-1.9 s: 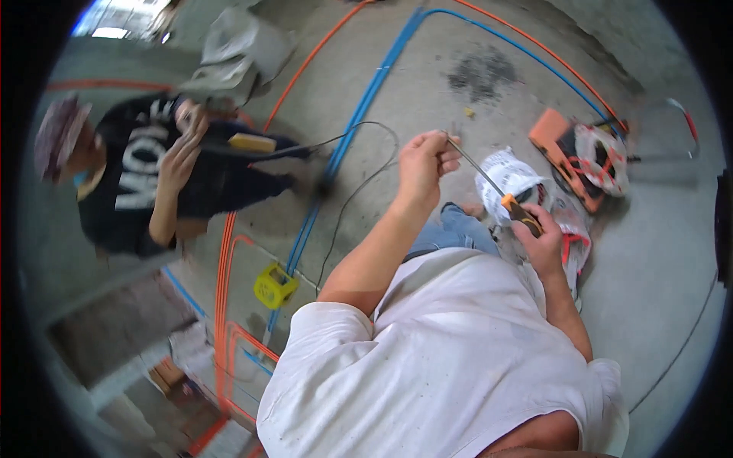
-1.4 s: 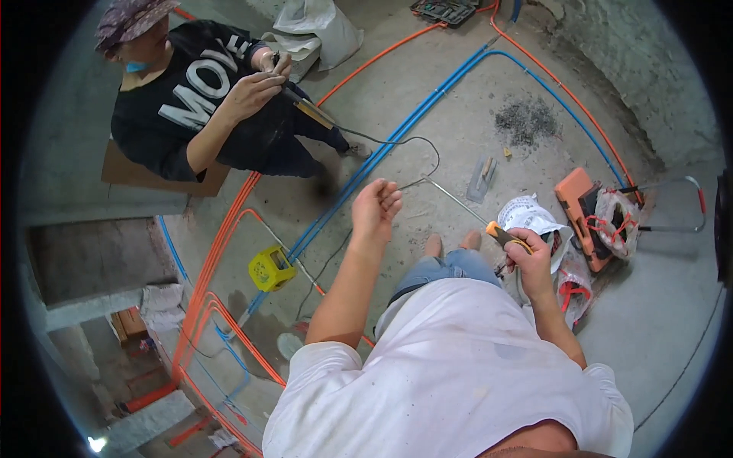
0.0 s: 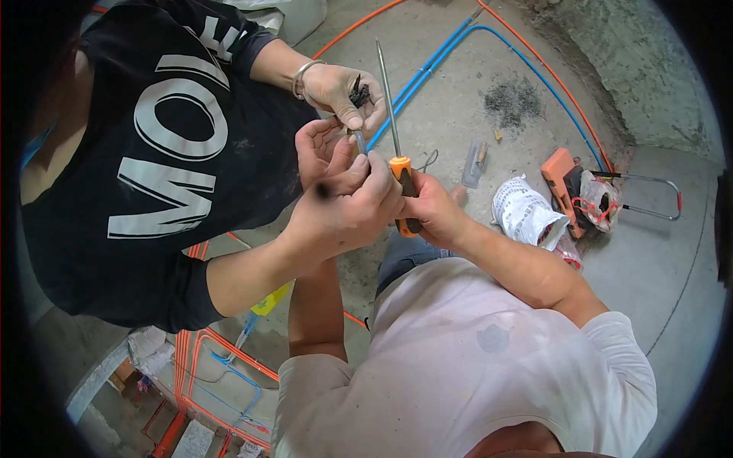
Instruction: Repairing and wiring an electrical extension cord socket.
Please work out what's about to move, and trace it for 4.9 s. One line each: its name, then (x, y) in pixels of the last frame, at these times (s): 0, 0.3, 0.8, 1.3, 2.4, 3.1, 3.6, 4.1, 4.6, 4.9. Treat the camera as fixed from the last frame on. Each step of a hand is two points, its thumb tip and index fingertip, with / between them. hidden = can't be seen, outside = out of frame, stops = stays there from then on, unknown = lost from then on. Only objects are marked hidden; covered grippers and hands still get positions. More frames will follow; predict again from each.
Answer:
orange and black screwdriver: (400, 164) (436, 180) (569, 191) (603, 184) (576, 148) (574, 97) (604, 92) (581, 98) (600, 85) (611, 90)
yellow extension socket: hidden (385, 134) hidden hidden hidden hidden (454, 124) (473, 136) (479, 125) (469, 128)
gray electrical cord: (360, 141) (386, 149) (520, 232) (551, 198) (540, 154) (542, 96) (553, 84) (557, 90) (565, 86) (566, 89)
left hand: (353, 140)/(331, 121) (399, 165)/(384, 139) (448, 203)/(473, 188) (473, 214)/(487, 200) (490, 154)/(487, 155) (498, 104)/(500, 120) (497, 95)/(498, 110) (522, 98)/(523, 114) (530, 92)/(526, 113) (525, 99)/(521, 119)
right hand: (389, 205)/(380, 188) (416, 222)/(408, 207) (521, 230)/(533, 210) (568, 200)/(572, 191) (547, 169)/(555, 163) (549, 113)/(555, 115) (580, 101)/(586, 103) (564, 115)/(563, 110) (578, 98)/(578, 95) (589, 102)/(590, 101)

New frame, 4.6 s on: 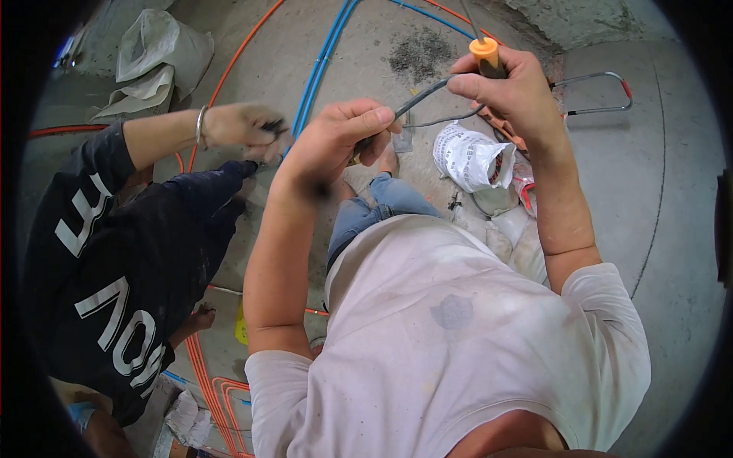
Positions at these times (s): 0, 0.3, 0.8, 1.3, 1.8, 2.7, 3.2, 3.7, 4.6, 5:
orange and black screwdriver: (484, 49) (504, 45) (520, 47) (522, 79) (496, 70) (483, 63) (490, 77) (452, 111) (495, 121) (490, 121)
yellow extension socket: (354, 158) (346, 164) (349, 168) (360, 215) (354, 190) (346, 176) hidden hidden hidden (296, 162)
gray electrical cord: (421, 95) (428, 94) (427, 98) (423, 113) (410, 90) (406, 89) (408, 132) (378, 128) (385, 137) (374, 130)
left hand: (387, 109)/(394, 131) (385, 120)/(392, 139) (371, 141)/(379, 143) (367, 175)/(377, 169) (354, 137)/(368, 139) (358, 125)/(369, 127) (356, 152)/(357, 144) (326, 138)/(320, 132) (329, 143)/(314, 136) (323, 141)/(303, 148)
right hand: (454, 85)/(457, 75) (475, 78)/(477, 72) (491, 73)/(492, 68) (493, 99)/(493, 92) (469, 95)/(470, 92) (456, 90)/(459, 88) (468, 114)/(468, 110) (434, 149)/(436, 137) (456, 161)/(455, 148) (452, 161)/(451, 147)

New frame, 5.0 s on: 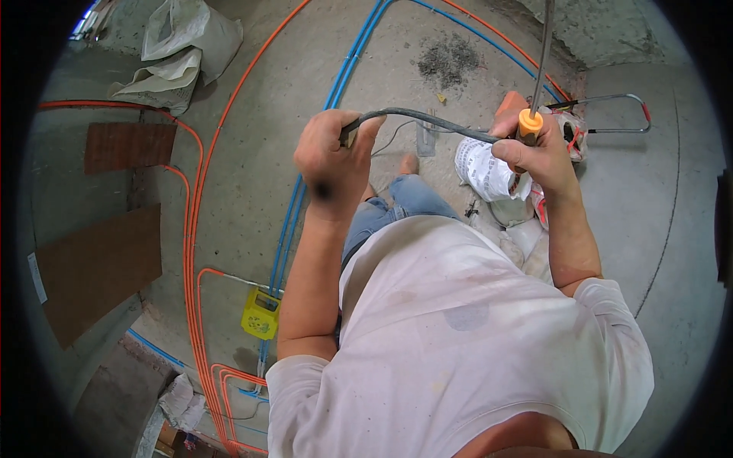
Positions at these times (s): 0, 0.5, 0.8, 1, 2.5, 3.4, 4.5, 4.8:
orange and black screwdriver: (530, 120) (465, 53) outside outside hidden hidden outside outside
yellow extension socket: (347, 139) (341, 24) outside outside outside outside outside (145, 6)
gray electrical cord: (426, 117) (398, 32) outside outside hidden outside outside outside
left hand: (375, 122)/(356, 126) (370, 34)/(350, 34) outside outside unknown
right hand: (494, 153)/(494, 141) (444, 74)/(436, 66) outside outside unknown

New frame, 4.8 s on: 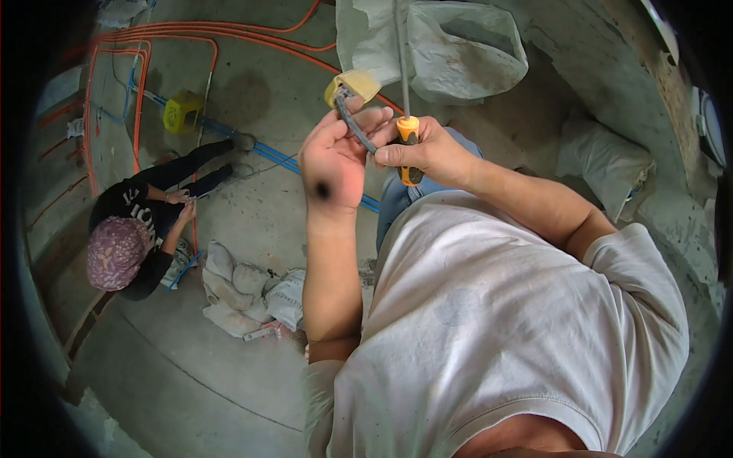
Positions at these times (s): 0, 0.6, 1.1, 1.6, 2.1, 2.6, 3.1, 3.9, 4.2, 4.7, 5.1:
orange and black screwdriver: (408, 126) (444, 87) (458, 82) (466, 73) (450, 88) (401, 150) (365, 193) (292, 207) (282, 211) stops
yellow extension socket: (353, 88) (405, 107) (429, 95) (437, 75) (421, 90) (370, 156) (336, 199) (274, 216) (262, 218) stops
gray electrical cord: (357, 131) (412, 116) (430, 115) (436, 102) (406, 114) (360, 179) (324, 218) (271, 237) (257, 232) (253, 240) (250, 240)
left hand: (338, 116)/(358, 102) (413, 129)/(415, 137) (434, 128)/(438, 127) (438, 117)/(436, 111) (405, 129)/(404, 120) (350, 190)/(352, 180) (317, 227)/(317, 220) (266, 240)/(267, 227) (255, 243)/(253, 234) (247, 254)/(243, 251) (244, 254)/(239, 250)
right hand: (381, 161)/(375, 156) (423, 110)/(413, 99) (446, 106)/(430, 93) (447, 85)/(440, 72) (434, 105)/(417, 76) (380, 171)/(372, 142) (347, 212)/(337, 186) (279, 228)/(275, 205) (269, 229)/(265, 205) (270, 230)/(268, 203) (272, 229)/(272, 204)

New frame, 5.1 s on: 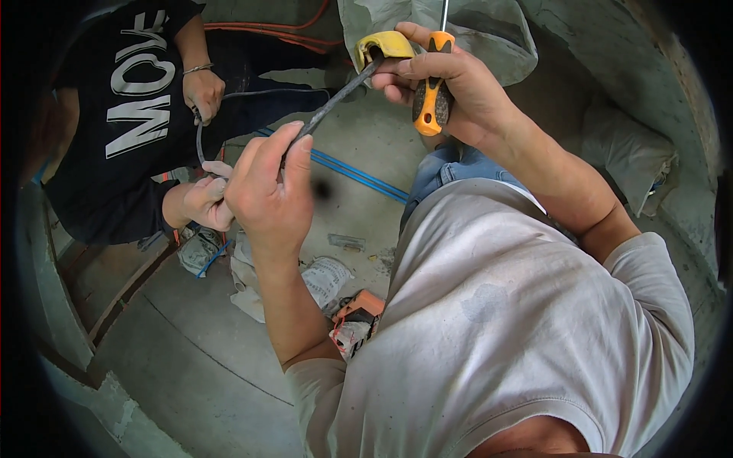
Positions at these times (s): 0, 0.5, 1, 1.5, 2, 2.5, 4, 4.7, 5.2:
orange and black screwdriver: (441, 44) (431, 59) (394, 92) (333, 122) (336, 104) (379, 83) (425, 81) (487, 95) (512, 105)
yellow extension socket: (385, 48) (379, 70) (366, 123) (379, 150) (393, 181) (423, 155) (415, 118) (465, 118) (485, 122)
gray electrical cord: (332, 103) (329, 108) (310, 133) (277, 150) (281, 150) (298, 132) (319, 121) (347, 146) (367, 139)
left hand: (310, 142)/(297, 129) (289, 138)/(287, 131) (258, 155)/(268, 155) (230, 166)/(251, 170) (234, 167)/(253, 167) (249, 175)/(246, 158) (267, 175)/(251, 165) (274, 215)/(264, 202) (289, 193)/(277, 179)
right hand: (406, 69)/(394, 34) (401, 87)/(384, 58) (373, 137)/(360, 112) (318, 152)/(317, 130) (324, 166)/(331, 153) (371, 131)/(367, 127) (400, 114)/(400, 105) (457, 112)/(459, 105) (485, 118)/(485, 110)

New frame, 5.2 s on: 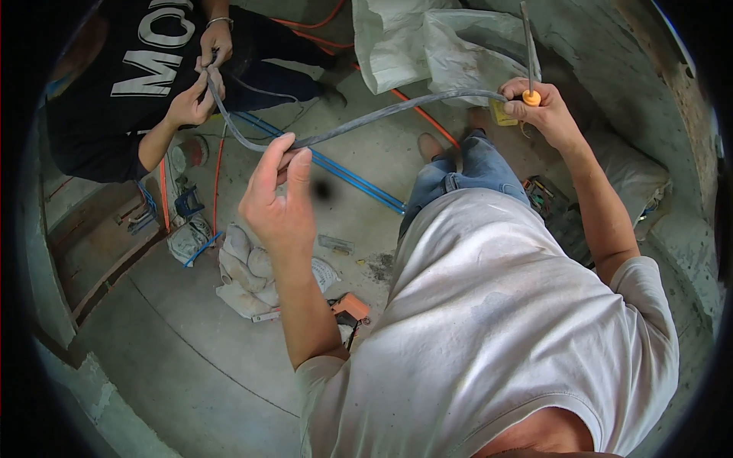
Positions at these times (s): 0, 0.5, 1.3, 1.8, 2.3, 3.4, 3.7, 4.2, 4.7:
orange and black screwdriver: (531, 97) (533, 80) (541, 58) (537, 72) (539, 74) (547, 86) (559, 90) (572, 96) (576, 98)
yellow extension socket: (504, 112) (510, 95) (519, 72) (517, 91) (515, 90) (526, 103) (537, 108) (547, 110) (548, 112)
gray electrical cord: (389, 110) (398, 70) (418, 48) (383, 118) (401, 127) (369, 97) (377, 115) (392, 114) (386, 100)
left hand: (301, 154)/(290, 138) (296, 99)/(286, 77) (321, 73)/(301, 71) (302, 152)/(277, 165) (305, 145)/(293, 133) (295, 111)/(291, 101) (277, 129)/(274, 119) (286, 120)/(288, 106) (276, 113)/(283, 103)
right hand: (504, 107)/(504, 101) (508, 89)/(508, 86) (519, 66)/(519, 63) (519, 80)/(518, 78) (521, 80)/(520, 78) (533, 89)/(532, 89) (545, 90)/(544, 90) (559, 93)/(558, 92) (562, 94)/(561, 94)

